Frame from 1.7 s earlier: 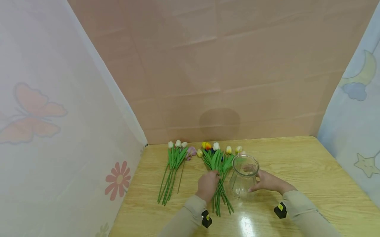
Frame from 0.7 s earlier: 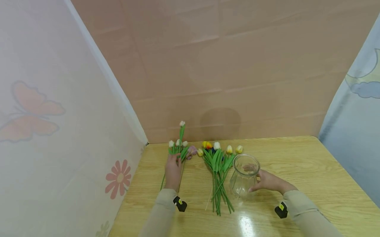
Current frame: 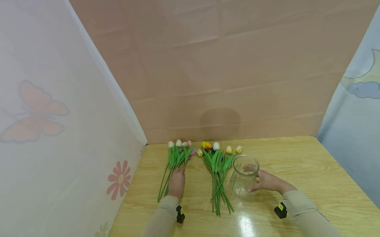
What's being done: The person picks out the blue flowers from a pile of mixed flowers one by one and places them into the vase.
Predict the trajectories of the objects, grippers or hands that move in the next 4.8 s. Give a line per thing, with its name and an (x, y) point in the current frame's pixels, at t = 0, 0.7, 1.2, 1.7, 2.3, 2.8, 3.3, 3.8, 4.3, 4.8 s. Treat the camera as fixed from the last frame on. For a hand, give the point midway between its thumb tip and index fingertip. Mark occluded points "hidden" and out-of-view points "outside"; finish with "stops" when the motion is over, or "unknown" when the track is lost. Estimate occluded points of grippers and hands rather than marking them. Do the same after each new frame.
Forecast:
cream-yellow tulip: (227, 168) (227, 168) (227, 168) (227, 168) (230, 170) (204, 137) (182, 148) (181, 159) (183, 161) (183, 162)
left hand: (187, 174) (186, 180) (206, 171) (226, 186) (225, 183) (204, 162) (179, 169) (180, 181) (181, 181) (206, 176)

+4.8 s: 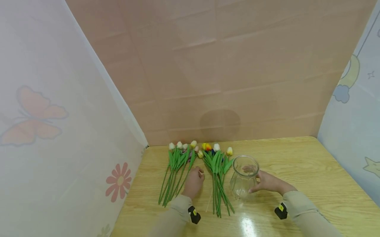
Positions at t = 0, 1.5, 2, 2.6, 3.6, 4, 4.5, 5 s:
orange-red tulip: (213, 167) (193, 144) (177, 156) (177, 162) stops
pinkish white tulip: (216, 167) (216, 167) (216, 167) (216, 167) (216, 167) (217, 170) (200, 150) (176, 145)
left hand: (206, 177) (190, 161) (176, 171) (176, 179) (217, 183) (217, 185) (200, 164) (176, 158)

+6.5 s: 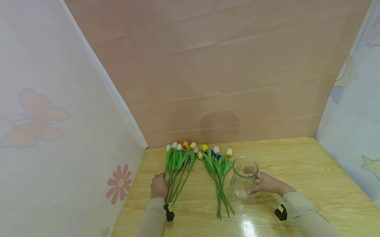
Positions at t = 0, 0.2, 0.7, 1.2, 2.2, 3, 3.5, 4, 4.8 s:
cream-yellow tulip: (211, 174) (211, 174) (211, 174) (211, 174) (211, 174) (211, 174) (210, 163) (187, 144) (167, 159)
left hand: (167, 178) (166, 178) (165, 179) (171, 173) (223, 189) (221, 183) (218, 172) (187, 161) (165, 174)

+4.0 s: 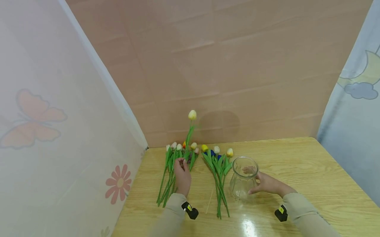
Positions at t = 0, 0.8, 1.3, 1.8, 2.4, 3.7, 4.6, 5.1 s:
cream-yellow tulip: (187, 144) (168, 159) (168, 162) stops
bright yellow tulip: (213, 169) (213, 169) (213, 169) (213, 169) (213, 169) (213, 169) (210, 170) (194, 150)
left hand: (187, 161) (165, 174) (168, 178) (168, 178) (177, 171) (223, 187) (217, 185) (197, 172)

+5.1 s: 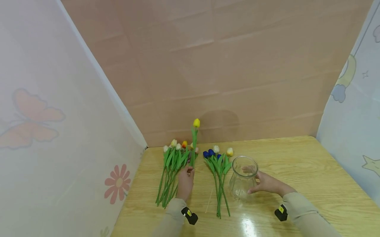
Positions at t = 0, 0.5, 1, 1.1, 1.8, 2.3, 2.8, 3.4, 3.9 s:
bright yellow tulip: (194, 149) (172, 150) (174, 161) stops
ivory white tulip: (220, 171) (220, 171) (220, 171) (220, 171) (220, 171) (220, 171) (220, 171) (219, 171) (204, 156)
left hand: (197, 171) (171, 169) (174, 176) (174, 178) (175, 177) (209, 179) (227, 191) (223, 188) (206, 171)

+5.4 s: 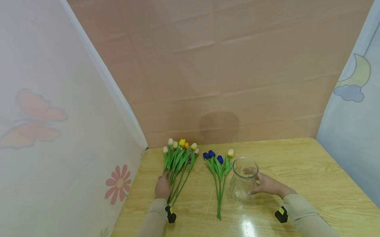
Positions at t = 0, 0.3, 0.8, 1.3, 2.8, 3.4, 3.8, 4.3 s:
cream-yellow tulip: (226, 175) (226, 175) (226, 175) (226, 175) (226, 175) (226, 176) (224, 171) (197, 137)
left hand: (170, 178) (171, 179) (171, 179) (170, 179) (226, 197) (226, 197) (224, 188) (200, 160)

